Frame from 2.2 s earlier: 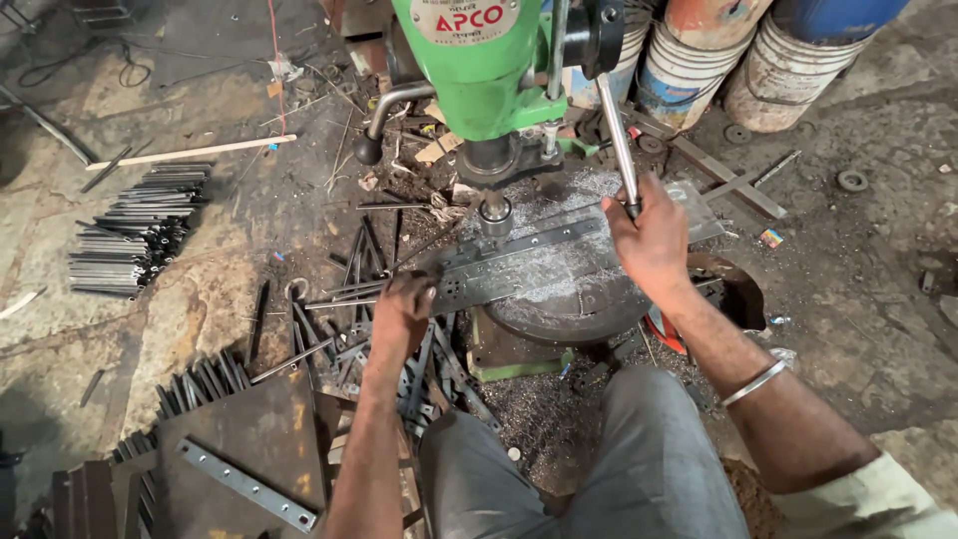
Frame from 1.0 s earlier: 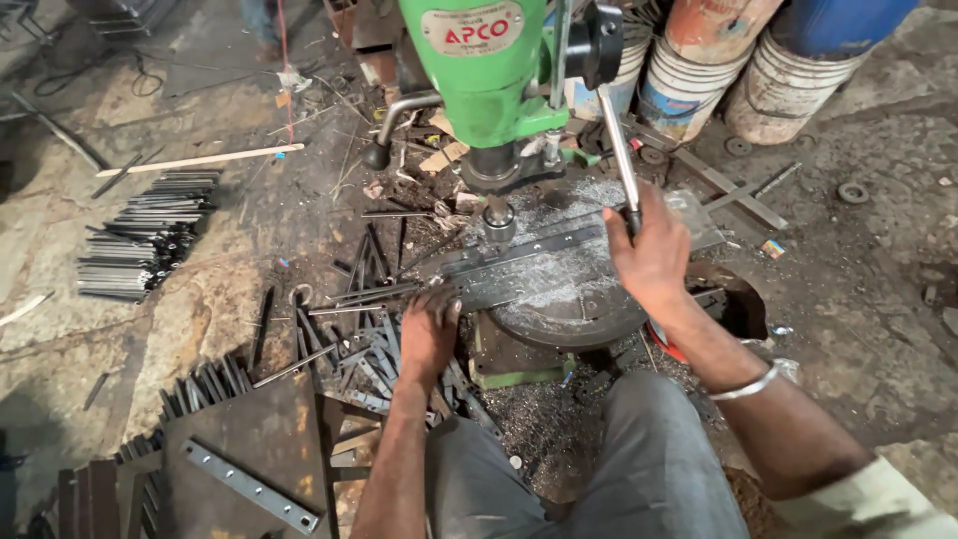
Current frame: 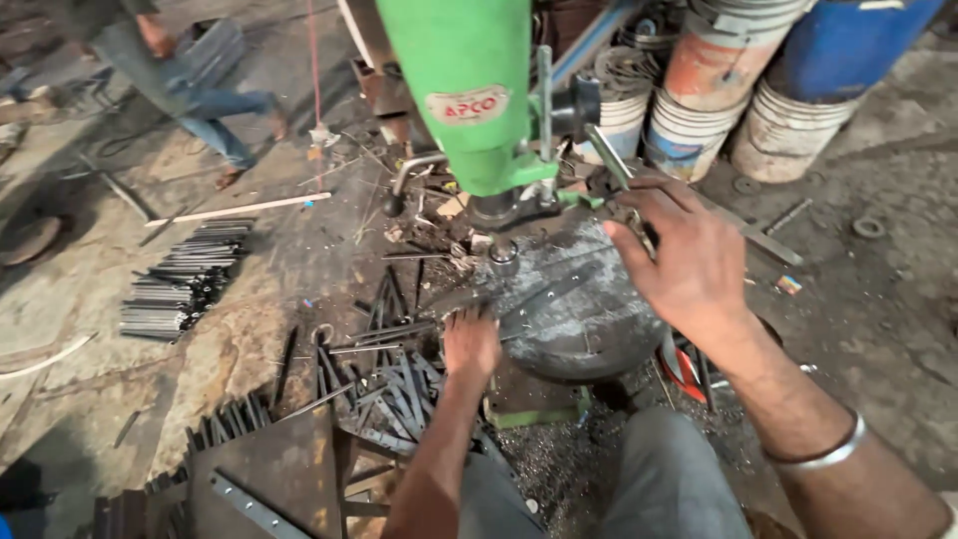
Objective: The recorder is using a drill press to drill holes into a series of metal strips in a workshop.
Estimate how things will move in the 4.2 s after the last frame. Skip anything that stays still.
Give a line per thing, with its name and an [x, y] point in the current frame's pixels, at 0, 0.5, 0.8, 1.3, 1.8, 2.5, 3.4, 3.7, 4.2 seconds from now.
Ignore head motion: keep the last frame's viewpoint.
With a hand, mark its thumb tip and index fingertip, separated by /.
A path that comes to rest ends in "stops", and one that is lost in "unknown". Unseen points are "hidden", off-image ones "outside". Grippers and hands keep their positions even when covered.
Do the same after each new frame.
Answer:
flat metal strip with holes: [542, 296] [549, 321] [551, 324] [492, 329] [474, 346] [472, 315] [453, 343] [443, 310] [448, 302]
left hand: [497, 327]/[489, 316] [530, 371]/[511, 344] [547, 399]/[546, 406] [449, 376]/[455, 376] [433, 349]/[426, 355] [464, 313]/[460, 291] [444, 359]/[429, 356] [451, 322]/[439, 318] [468, 306]/[440, 301]
right hand: [610, 227]/[624, 201] [601, 218]/[611, 191] [606, 217]/[618, 192] [611, 226]/[628, 200] [609, 228]/[627, 202] [611, 233]/[628, 205] [598, 236]/[617, 214] [589, 242]/[607, 215] [593, 248]/[612, 222]

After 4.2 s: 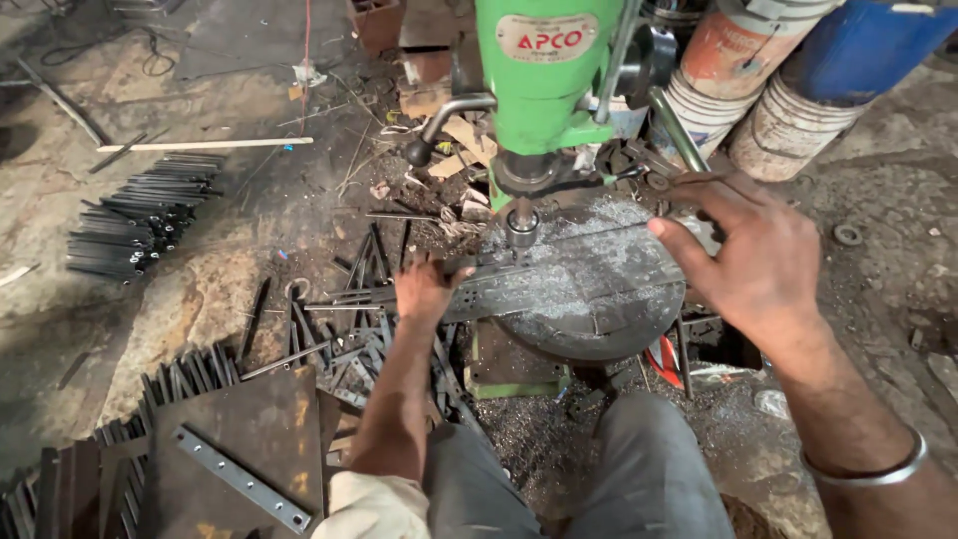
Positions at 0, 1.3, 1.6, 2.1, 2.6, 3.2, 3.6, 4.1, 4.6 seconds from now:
chrome drill press feed lever: [680, 138] [664, 155] [658, 161] [656, 163] [655, 162] [654, 162] [681, 143] [653, 162] [650, 166]
left hand: [469, 271]/[437, 263] [470, 278]/[444, 262] [446, 280]/[439, 266] [440, 274]/[427, 278] [439, 274]/[419, 272] [433, 280]/[421, 272] [441, 281]/[416, 274] [432, 288]/[418, 270] [441, 280]/[419, 274]
right hand: [654, 225]/[677, 198] [651, 234]/[669, 192] [648, 234]/[655, 200] [649, 228]/[644, 218] [647, 231]/[642, 221] [646, 230]/[642, 221] [688, 194]/[706, 151] [636, 228]/[654, 238] [634, 231]/[650, 240]

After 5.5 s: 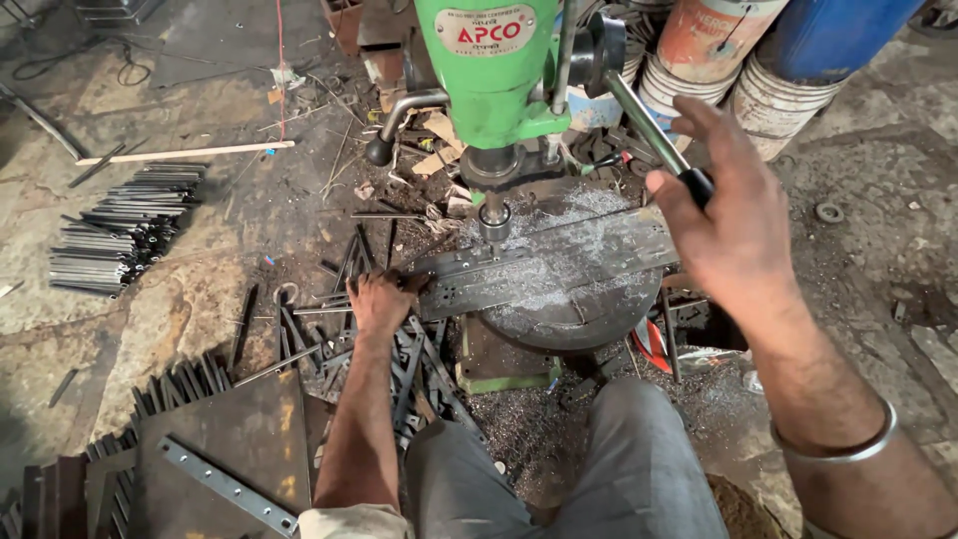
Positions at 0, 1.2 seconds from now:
left hand: [427, 280]/[399, 273] [424, 300]/[392, 308]
right hand: [653, 182]/[687, 102] [630, 194]/[646, 158]

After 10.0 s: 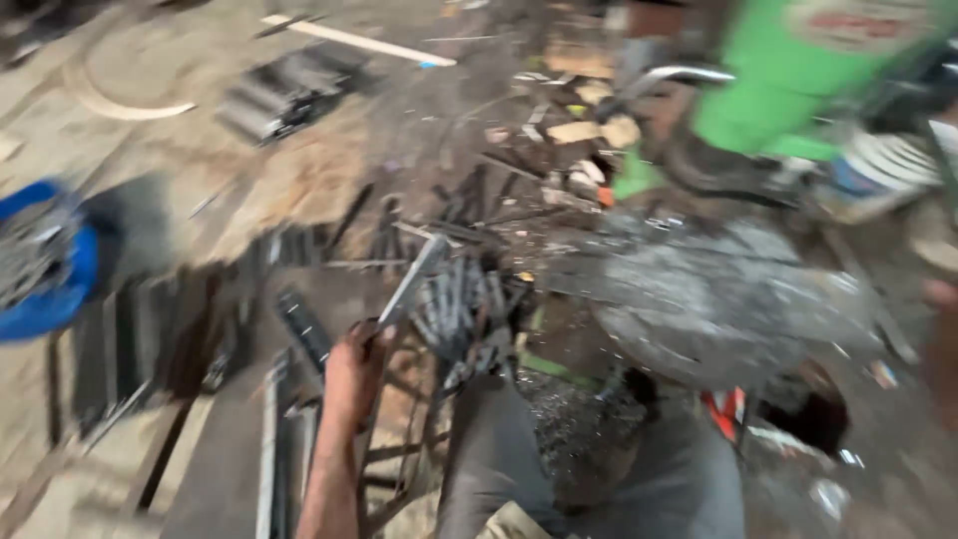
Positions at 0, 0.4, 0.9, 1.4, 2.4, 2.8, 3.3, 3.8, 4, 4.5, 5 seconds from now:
chrome drill press feed lever: hidden [911, 223] [907, 213] [898, 222] [837, 228] [835, 230] [833, 227] [831, 224] [830, 222] [823, 222] [834, 216]
flat metal strip with holes: [409, 287] [547, 298] [589, 260] [609, 267] [610, 267] [618, 264] [610, 264] [598, 262] stops
left hand: [390, 333]/[380, 336] [517, 304]/[497, 280] [553, 274]/[538, 235] [563, 276]/[541, 253] [568, 274]/[543, 252] [524, 249]/[505, 236] [415, 304]/[432, 301] [484, 238]/[493, 245] [482, 240]/[490, 243] [486, 241]/[487, 244] [484, 238]/[481, 245]
right hand: [915, 274]/[930, 272] [857, 302]/[910, 300] [827, 299]/[894, 306] [816, 299]/[874, 310] [769, 294]/[798, 303] [774, 290]/[793, 296] [771, 286]/[792, 295] [772, 282]/[791, 289] [769, 280]/[790, 284] [763, 277]/[784, 285] [777, 276]/[792, 269]

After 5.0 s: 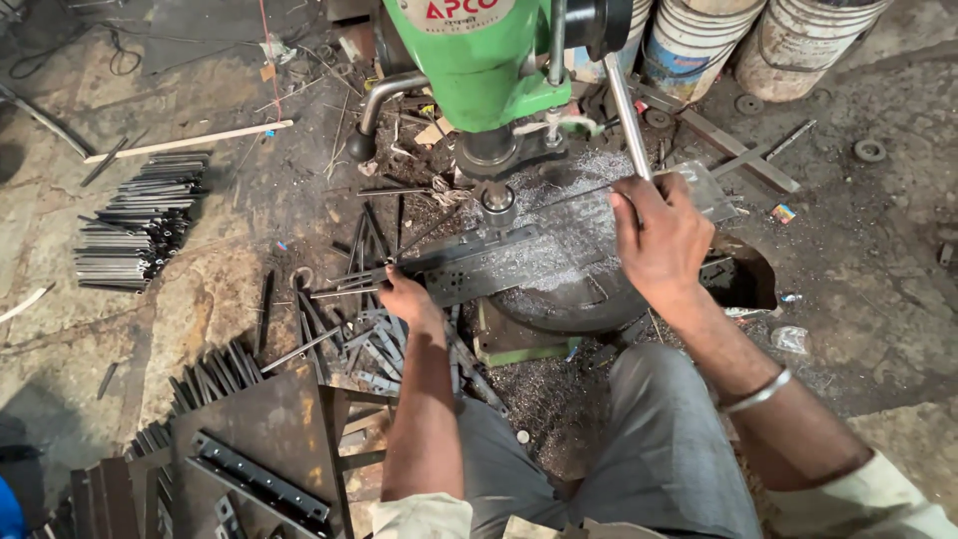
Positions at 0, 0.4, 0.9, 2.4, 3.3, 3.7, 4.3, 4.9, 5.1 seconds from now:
chrome drill press feed lever: [629, 123] [650, 108] [628, 140] [638, 139] [649, 126] [651, 138] [637, 136] stops
flat metal strip with holes: [465, 250] [465, 255] [464, 257] [456, 265] [492, 258] stops
left hand: [386, 267]/[389, 273] [385, 269]/[388, 273] [383, 274]/[387, 278] [389, 273]/[369, 283] [467, 270]/[427, 257] [463, 270]/[419, 261] [462, 268]/[421, 260] [434, 273]/[427, 264] [434, 275]/[428, 264]
right hand: [612, 198]/[621, 186] [650, 175]/[674, 125] [614, 204]/[638, 210] [634, 210]/[659, 177] [659, 190]/[666, 159] [658, 206]/[675, 164] [640, 209]/[642, 198] stops

